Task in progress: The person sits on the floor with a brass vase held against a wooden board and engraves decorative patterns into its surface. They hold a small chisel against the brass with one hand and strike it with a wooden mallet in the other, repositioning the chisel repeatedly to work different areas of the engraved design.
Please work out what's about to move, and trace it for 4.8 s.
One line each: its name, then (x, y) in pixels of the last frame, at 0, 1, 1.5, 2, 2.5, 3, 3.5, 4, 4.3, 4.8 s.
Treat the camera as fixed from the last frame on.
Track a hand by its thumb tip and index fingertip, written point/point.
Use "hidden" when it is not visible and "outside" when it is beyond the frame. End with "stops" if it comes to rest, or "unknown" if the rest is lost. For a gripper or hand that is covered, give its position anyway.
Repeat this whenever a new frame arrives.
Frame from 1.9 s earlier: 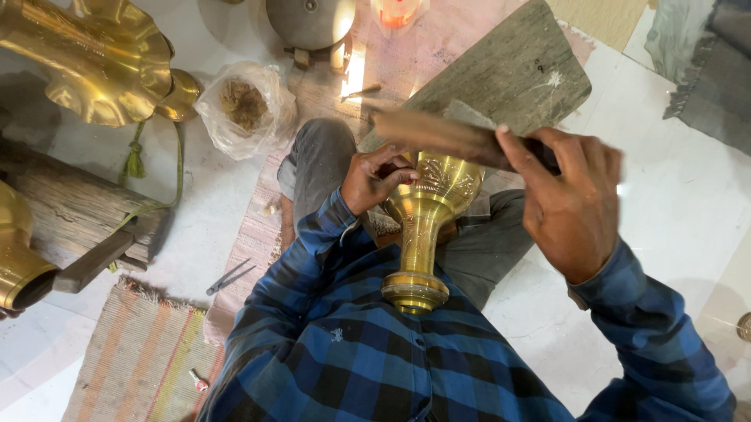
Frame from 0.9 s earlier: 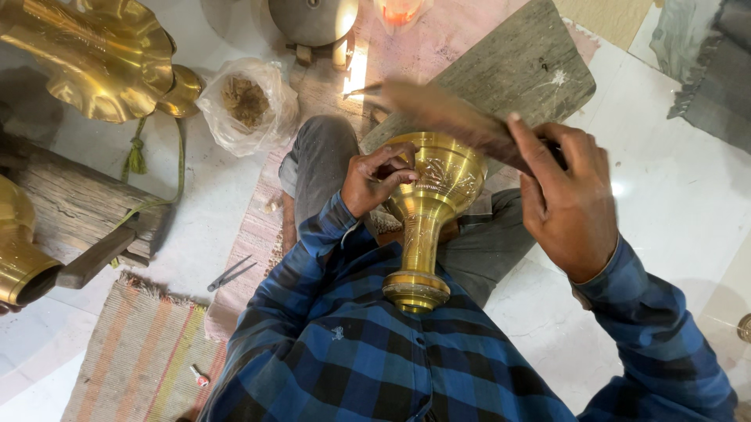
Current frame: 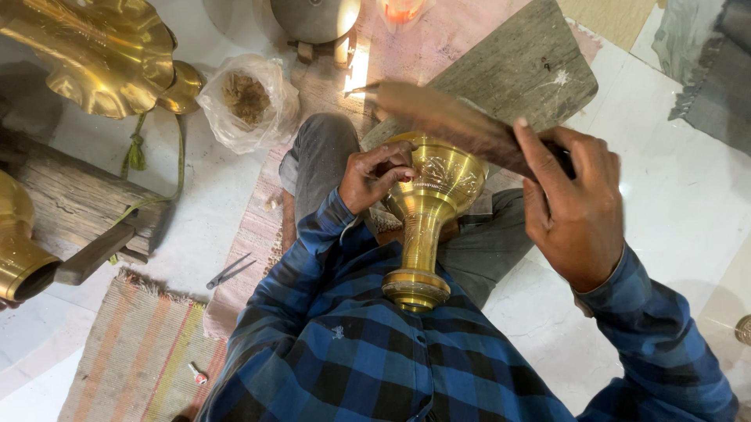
wooden mallet stick: (487, 134) (470, 125) (495, 134) (509, 137) (498, 134) (499, 135) (496, 136) (490, 133) (474, 117) (472, 124)
left hand: (409, 173)/(412, 144) (409, 174)/(407, 145) (411, 176)/(409, 146) (410, 174)/(409, 145) (410, 173)/(407, 140) (409, 174)/(408, 147) (410, 174)/(409, 153) (409, 176)/(406, 149) (410, 177)/(410, 161) (407, 175)/(405, 146)
right hand: (534, 176)/(522, 126) (520, 155)/(490, 108) (523, 152)/(491, 105) (544, 161)/(498, 118) (531, 157)/(492, 112) (529, 157)/(488, 111) (532, 158)/(489, 120) (528, 155)/(485, 114) (525, 161)/(496, 109) (519, 162)/(486, 112)

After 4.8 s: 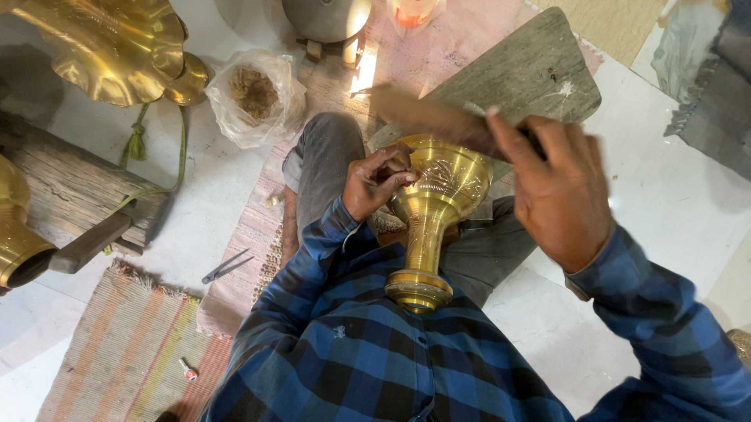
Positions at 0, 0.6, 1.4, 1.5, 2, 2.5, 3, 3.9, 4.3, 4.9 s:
wooden mallet stick: (479, 130) (499, 143) (507, 238) (493, 256) (446, 268) (410, 275) (380, 279) (482, 253) (518, 249) (509, 254)
small chisel: (398, 161) (398, 162) (358, 165) (365, 182) (391, 216) (358, 196) (367, 222) (382, 162) (469, 157) (480, 204)
left hand: (409, 177)/(408, 148) (409, 178)/(408, 148) (373, 166)/(354, 144) (380, 187)/(366, 171) (407, 228)/(396, 207) (377, 211)/(357, 183) (377, 225)/(362, 212) (394, 177)/(385, 161) (461, 182)/(470, 159) (459, 207)/(497, 198)
right hand: (522, 169)/(493, 118) (526, 162)/(485, 121) (471, 249)/(476, 246) (456, 279)/(461, 270) (421, 313)/(433, 264) (408, 290)/(429, 255) (411, 298)/(414, 263) (462, 268)/(464, 263) (493, 273)/(517, 251) (484, 278)/(510, 259)

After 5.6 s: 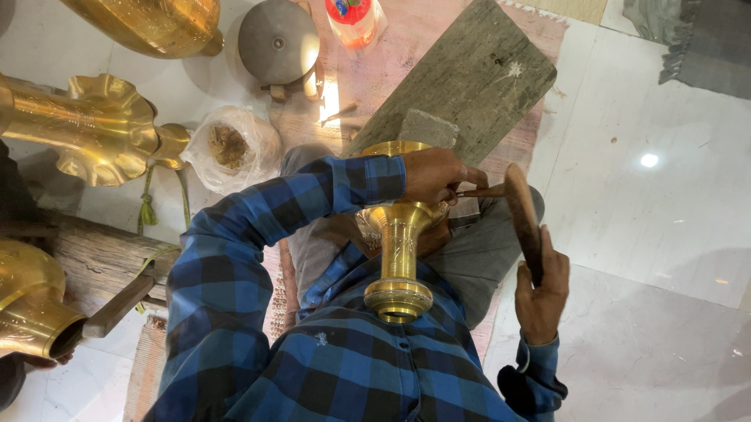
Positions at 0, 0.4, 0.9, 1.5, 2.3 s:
wooden mallet stick: (527, 227) (560, 224) (538, 229) (569, 212) (556, 214)
right hand: (522, 264)/(548, 230) (527, 265)/(551, 229) (532, 262)/(555, 225) (534, 255)/(565, 220) (536, 256)/(558, 218)

